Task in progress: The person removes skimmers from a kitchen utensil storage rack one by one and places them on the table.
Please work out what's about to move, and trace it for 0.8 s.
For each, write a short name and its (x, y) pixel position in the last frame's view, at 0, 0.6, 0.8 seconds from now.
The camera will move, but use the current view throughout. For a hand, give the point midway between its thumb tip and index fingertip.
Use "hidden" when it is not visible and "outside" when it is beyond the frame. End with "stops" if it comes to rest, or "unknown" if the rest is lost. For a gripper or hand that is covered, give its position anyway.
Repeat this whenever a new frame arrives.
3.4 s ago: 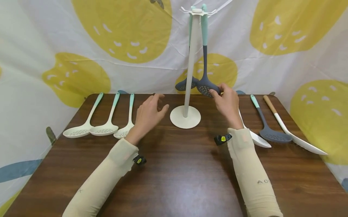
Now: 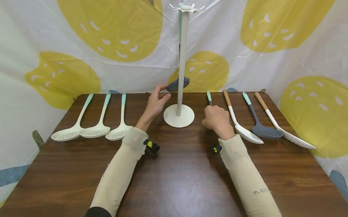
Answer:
right hand: (203, 119) (199, 129) (196, 128)

